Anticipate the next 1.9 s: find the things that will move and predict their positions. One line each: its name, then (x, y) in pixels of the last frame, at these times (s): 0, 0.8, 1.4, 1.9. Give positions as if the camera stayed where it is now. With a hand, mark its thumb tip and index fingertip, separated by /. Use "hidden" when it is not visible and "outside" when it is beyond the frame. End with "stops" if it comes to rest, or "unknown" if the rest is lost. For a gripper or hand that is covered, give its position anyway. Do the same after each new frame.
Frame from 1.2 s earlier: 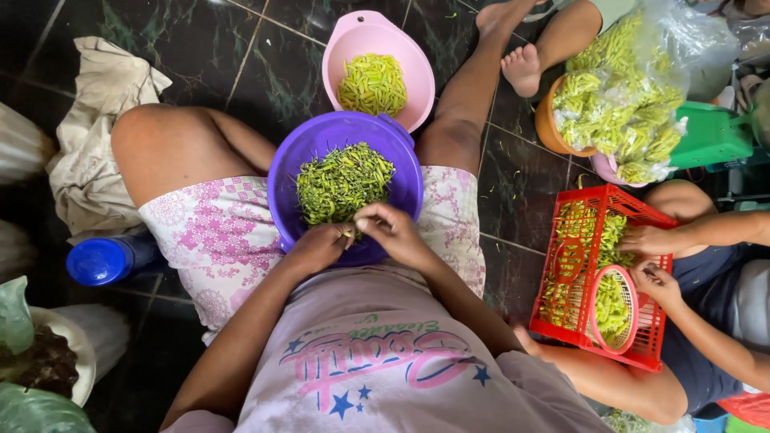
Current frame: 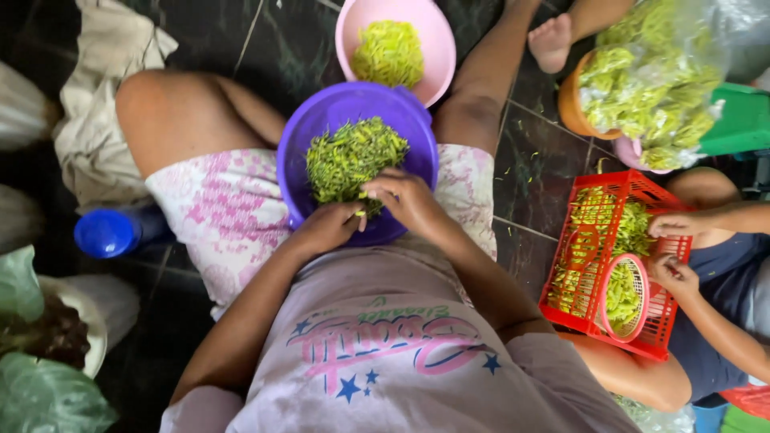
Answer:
left hand: (357, 221)/(358, 227) (364, 209)/(360, 219) (364, 210)/(361, 224) (364, 203)/(354, 223)
right hand: (373, 193)/(364, 193) (362, 206)/(360, 190) (370, 207)/(371, 203) (364, 204)/(365, 197)

